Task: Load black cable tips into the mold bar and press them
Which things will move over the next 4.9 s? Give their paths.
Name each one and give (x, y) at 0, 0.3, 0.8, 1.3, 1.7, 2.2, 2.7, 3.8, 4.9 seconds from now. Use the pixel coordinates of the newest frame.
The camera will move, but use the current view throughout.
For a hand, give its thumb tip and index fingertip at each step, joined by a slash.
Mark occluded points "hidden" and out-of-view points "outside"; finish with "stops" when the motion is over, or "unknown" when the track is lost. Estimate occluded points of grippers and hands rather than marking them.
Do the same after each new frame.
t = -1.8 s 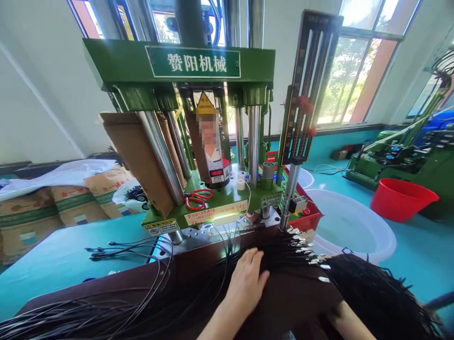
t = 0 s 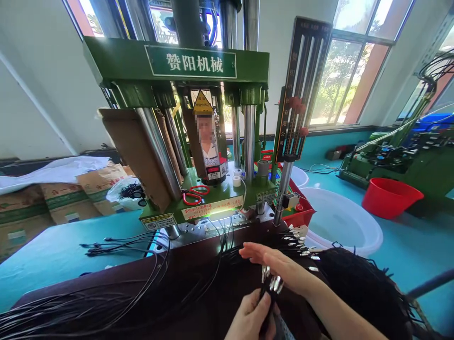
bunch of black cables with metal tips: (268, 288) (266, 279) (263, 274) (246, 266) (262, 268) (265, 267) (255, 263) (254, 258) (246, 257)
metal mold bar: (233, 228) (233, 228) (233, 228) (244, 232) (269, 246) (263, 245) (269, 248) (264, 250) (261, 248)
left hand: (271, 290)/(278, 312) (271, 275)/(282, 289) (273, 265)/(275, 276) (253, 258)/(255, 268) (276, 268)/(270, 277) (276, 268)/(271, 276) (261, 255)/(262, 267) (260, 254)/(258, 262) (256, 250)/(255, 258)
right hand: (262, 255)/(243, 243) (262, 266)/(244, 250) (248, 261)/(238, 249) (259, 237)/(253, 235) (280, 253)/(271, 249) (275, 259)/(268, 250) (279, 255)/(271, 247) (276, 260)/(268, 252) (276, 260)/(268, 252)

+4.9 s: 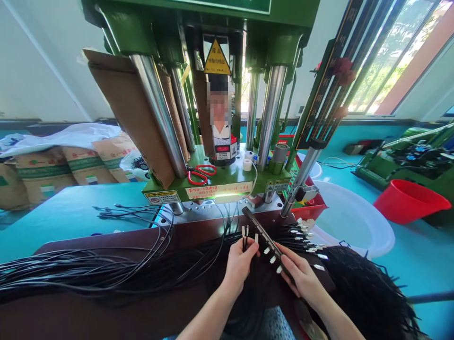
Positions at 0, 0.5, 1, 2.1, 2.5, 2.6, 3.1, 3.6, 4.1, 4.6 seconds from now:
bunch of black cables with metal tips: (250, 246) (248, 247) (252, 249) (254, 262) (256, 264) (257, 263) (248, 242) (235, 238) (238, 235) (238, 235)
metal mold bar: (267, 239) (262, 242) (264, 242) (259, 245) (259, 248) (261, 246) (243, 226) (232, 224) (239, 222) (239, 221)
bunch of black cables with molded ends: (230, 222) (230, 222) (230, 222) (230, 222) (230, 222) (230, 222) (230, 222) (230, 222) (234, 213) (233, 214)
left hand: (261, 241)/(258, 248) (258, 244)/(254, 252) (253, 237)/(250, 250) (247, 237)/(249, 252) (249, 237)/(245, 257) (247, 237)/(248, 248) (238, 272)/(243, 266) (206, 225)/(206, 223) (233, 202)/(239, 201) unknown
right hand: (281, 254)/(272, 243) (277, 259)/(269, 245) (281, 257)/(272, 245) (279, 262)/(268, 250) (278, 269)/(268, 253) (283, 263)/(273, 253) (267, 227)/(260, 227) (250, 220)/(241, 219) (252, 214)/(246, 216) (251, 214)/(246, 217)

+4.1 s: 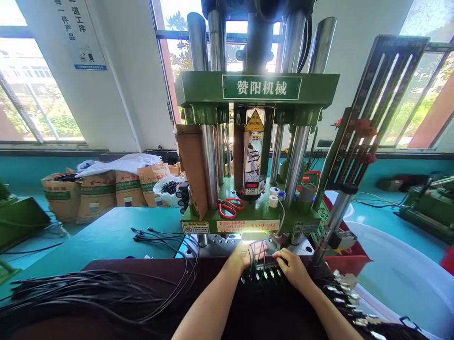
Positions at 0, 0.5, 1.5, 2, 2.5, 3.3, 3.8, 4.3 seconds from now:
right hand: (278, 257)/(272, 259) (277, 257)/(271, 259) (277, 257)/(271, 261) (277, 258)/(271, 261) (277, 258)/(271, 261) (273, 237)/(268, 235) unknown

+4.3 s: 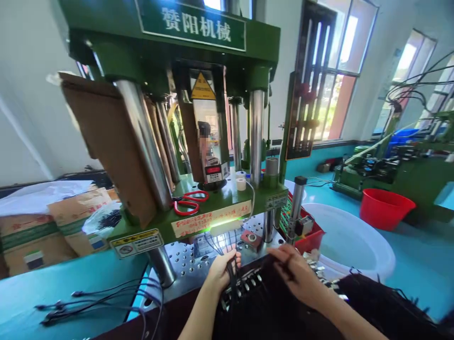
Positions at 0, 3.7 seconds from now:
metal mold bar: (247, 271) (232, 285)
right hand: (281, 264)/(269, 251) (265, 268)/(254, 271)

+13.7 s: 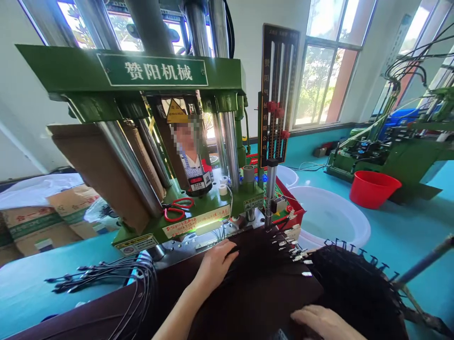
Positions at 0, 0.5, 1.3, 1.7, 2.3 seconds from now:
bunch of black cables with metal tips: (238, 251) (258, 248) (263, 294) (280, 224) (286, 224)
left hand: (237, 250)/(237, 257) (240, 281)/(240, 288) (263, 300)/(268, 312) (284, 228)/(283, 239) (287, 229)/(288, 235)

